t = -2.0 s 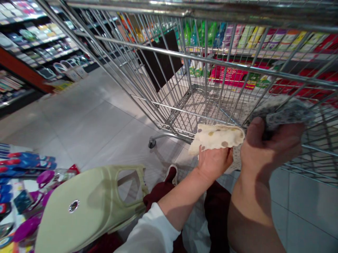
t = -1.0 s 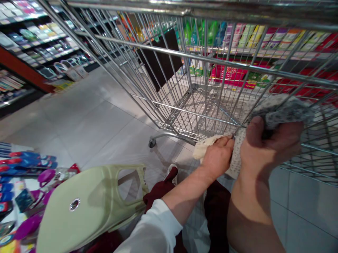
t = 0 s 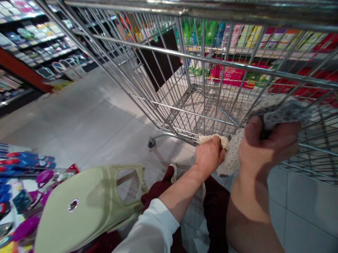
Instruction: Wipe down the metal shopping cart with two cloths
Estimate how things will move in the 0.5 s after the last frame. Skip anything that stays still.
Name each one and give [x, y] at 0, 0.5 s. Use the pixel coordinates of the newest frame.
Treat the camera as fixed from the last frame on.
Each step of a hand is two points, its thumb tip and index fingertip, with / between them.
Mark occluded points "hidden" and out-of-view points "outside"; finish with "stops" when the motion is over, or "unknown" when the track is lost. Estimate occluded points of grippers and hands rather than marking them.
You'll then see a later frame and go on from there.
cream spotted cloth: [214, 141] [206, 129]
left hand: [221, 148]/[218, 144] [215, 131]/[209, 132]

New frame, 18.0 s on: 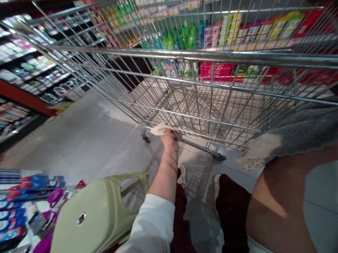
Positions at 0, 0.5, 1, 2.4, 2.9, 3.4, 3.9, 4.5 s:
cream spotted cloth: [165, 131] [169, 127] [205, 132] [134, 145] [105, 127] [19, 107] [11, 104] [101, 136]
gray fuzzy cloth: hidden [291, 140] hidden hidden [263, 166] outside outside outside
left hand: [172, 129]/[171, 129] [177, 126]/[172, 123] [200, 126]/[200, 121] [88, 126]/[81, 97] [226, 108]/[212, 111] [62, 92]/[74, 99] [34, 85]/[52, 101] [168, 114]/[161, 120]

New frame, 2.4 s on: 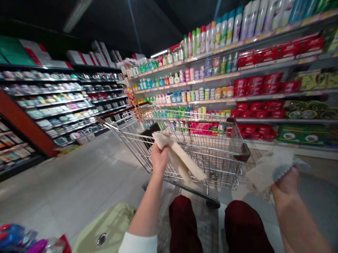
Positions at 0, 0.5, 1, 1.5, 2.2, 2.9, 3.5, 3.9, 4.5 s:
cream spotted cloth: [175, 153] [166, 149] [134, 143] [126, 142] [165, 151] [130, 145] stops
gray fuzzy cloth: hidden [210, 159] [233, 160] [235, 162] [236, 163] [235, 164] [167, 161] [191, 163] [234, 158]
left hand: [166, 147]/[164, 140] [197, 144]/[195, 145] [149, 139]/[148, 141] [138, 137]/[135, 142] [186, 144]/[181, 148] [140, 138]/[139, 144] stops

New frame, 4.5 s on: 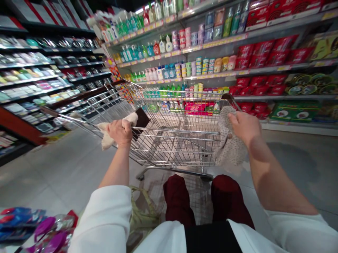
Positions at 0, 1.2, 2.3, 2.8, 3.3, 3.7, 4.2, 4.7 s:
cream spotted cloth: [114, 131] [113, 131] [112, 132] [111, 131] [112, 131] [112, 134] [154, 137] [159, 139]
gray fuzzy cloth: [229, 139] [231, 151] [167, 145] [223, 147] [240, 151] [234, 148] [234, 151] [234, 154]
left hand: [124, 122]/[125, 127] [127, 119]/[129, 125] [126, 119]/[129, 126] [124, 120]/[126, 126] [125, 119]/[126, 126] [136, 121]/[134, 126] [188, 126]/[185, 128] [192, 126]/[186, 132]
right hand: [230, 115]/[232, 120] [221, 136]/[221, 133] [156, 134]/[157, 128] [220, 138]/[220, 133] [224, 137]/[224, 134] [215, 138]/[216, 133] stops

